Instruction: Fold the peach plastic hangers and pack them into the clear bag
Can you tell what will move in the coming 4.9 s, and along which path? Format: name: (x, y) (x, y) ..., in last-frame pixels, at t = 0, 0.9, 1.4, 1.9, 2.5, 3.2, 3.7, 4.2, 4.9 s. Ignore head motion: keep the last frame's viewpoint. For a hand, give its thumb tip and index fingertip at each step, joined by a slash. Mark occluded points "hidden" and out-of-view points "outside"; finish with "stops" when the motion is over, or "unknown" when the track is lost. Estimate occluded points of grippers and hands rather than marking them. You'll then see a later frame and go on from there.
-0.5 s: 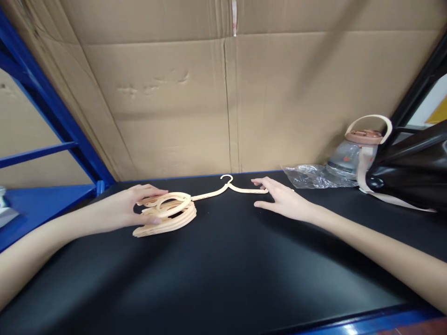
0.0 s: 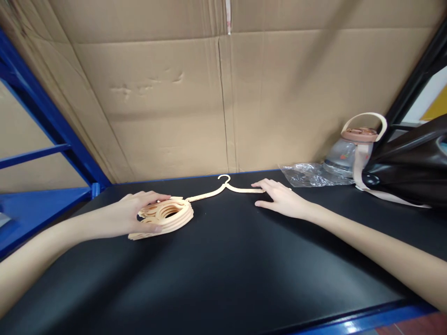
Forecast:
peach plastic folding hanger: (165, 208) (148, 211) stops
peach plastic folding hanger: (226, 185) (229, 188) (240, 154) (240, 158) (225, 174) (225, 173) (217, 178) (202, 170) (213, 179)
left hand: (164, 224)/(173, 200) (227, 222)/(227, 202) (236, 218)/(243, 226) (165, 173)/(167, 171) (212, 198)/(204, 188) (204, 196)/(202, 188) (206, 199)/(210, 177) (197, 193)/(199, 170) (202, 199)/(206, 179)
right hand: (257, 203)/(252, 188) (255, 194)/(254, 197) (269, 178)/(270, 179) (273, 179)/(271, 175) (267, 191)/(265, 184) (267, 192)/(264, 185) (262, 198)/(258, 186) (272, 198)/(270, 200) (274, 171)/(266, 176)

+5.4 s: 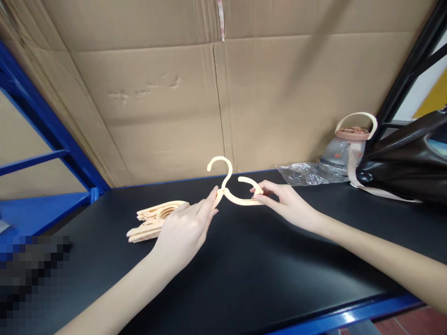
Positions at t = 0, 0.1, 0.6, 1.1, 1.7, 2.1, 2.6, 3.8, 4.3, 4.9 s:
peach plastic folding hanger: (223, 190) (223, 190) (224, 192) (208, 183) (172, 200) (162, 225) (161, 228) (175, 254) (177, 245) (178, 235)
left hand: (212, 209)/(220, 189) (213, 210)/(219, 190) (214, 212)/(218, 195) (209, 204)/(207, 197) (235, 235)/(249, 218) (228, 234)/(237, 225) (225, 237)/(237, 234) (237, 242)/(234, 254) (238, 241)/(233, 245) (235, 236)/(236, 244)
right hand: (257, 195)/(255, 198) (257, 197)/(256, 203) (260, 189)/(259, 196) (280, 166)/(278, 152) (249, 225)/(253, 228) (252, 226)/(247, 234) (249, 229)/(246, 238) (246, 237)/(251, 251) (246, 234)/(252, 239) (247, 231)/(252, 237)

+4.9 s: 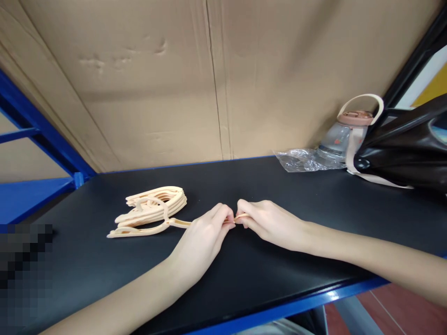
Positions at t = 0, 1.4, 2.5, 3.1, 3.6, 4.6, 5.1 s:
peach plastic folding hanger: (168, 221) (174, 228) (172, 220) (173, 219) (177, 222) (174, 224) (178, 225)
left hand: (230, 222)/(231, 229) (234, 225)/(234, 232) (236, 222)/(230, 229) (235, 223)/(233, 230) (238, 225)/(232, 231) (228, 215)/(224, 214) (232, 210)/(230, 203)
right hand: (242, 217)/(248, 223) (244, 218)/(247, 224) (240, 217)/(241, 220) (240, 221)/(242, 230) (241, 220)/(248, 226) unknown

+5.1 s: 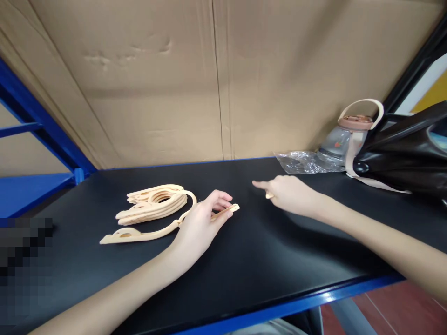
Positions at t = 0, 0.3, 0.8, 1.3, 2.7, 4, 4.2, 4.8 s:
peach plastic folding hanger: (178, 223) (177, 220) (174, 218) (178, 219) (176, 218) (184, 216) (183, 216) (180, 220)
left hand: (232, 209)/(230, 203) (231, 204)/(231, 201) (227, 201)/(228, 200) (229, 207)/(231, 204) (230, 210)/(231, 216) (236, 228)/(243, 233) (235, 226)/(242, 229) (235, 215)/(235, 220)
right hand: (269, 193)/(254, 184) outside (269, 193)/(248, 189) (270, 302)/(277, 305) (248, 209)/(250, 212) (256, 228)/(256, 229) (253, 223)/(252, 224) (247, 213)/(242, 210)

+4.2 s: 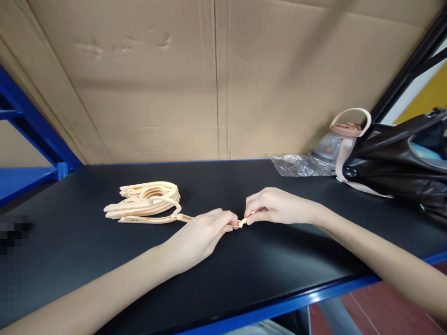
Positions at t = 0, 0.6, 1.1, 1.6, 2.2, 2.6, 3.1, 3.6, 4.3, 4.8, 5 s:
peach plastic folding hanger: (176, 216) (173, 220) (173, 213) (183, 181) (172, 185) (195, 195) (205, 174) (218, 183) (232, 206) (237, 214) (240, 222)
left hand: (229, 226)/(236, 230) (229, 215)/(230, 221) (230, 218)/(233, 206) (218, 196)/(226, 184) (204, 181)/(214, 176) (223, 200)/(233, 209) (204, 183)/(225, 188) (189, 172)/(195, 178) (213, 189)/(216, 194) (231, 210)/(231, 206) (238, 227)/(239, 217)
right hand: (248, 224)/(246, 225) (242, 214)/(237, 210) (241, 210)/(242, 211) (255, 196)/(253, 197) (251, 196)/(249, 195) (251, 197)/(244, 184) (257, 187)/(257, 192) (266, 172)/(261, 171) (258, 185)/(253, 170) (253, 207)/(238, 179) (252, 221)/(233, 184)

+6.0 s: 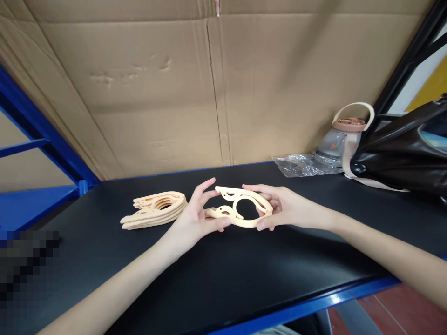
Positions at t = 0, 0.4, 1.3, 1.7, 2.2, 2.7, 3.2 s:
peach plastic folding hanger: (242, 207) (242, 212) (239, 225) (238, 226) (237, 226) (232, 224) (152, 194)
left hand: (230, 218)/(216, 179) (231, 226)/(231, 184) (241, 255)/(243, 205) (242, 256)/(245, 208) (240, 254)/(247, 208) (225, 241)/(235, 202) (155, 205)/(159, 184)
right hand: (259, 230)/(241, 187) (263, 233)/(239, 192) (256, 244)/(233, 196) (256, 244)/(232, 197) (256, 243)/(231, 197) (255, 231)/(232, 194) (252, 229)/(231, 201)

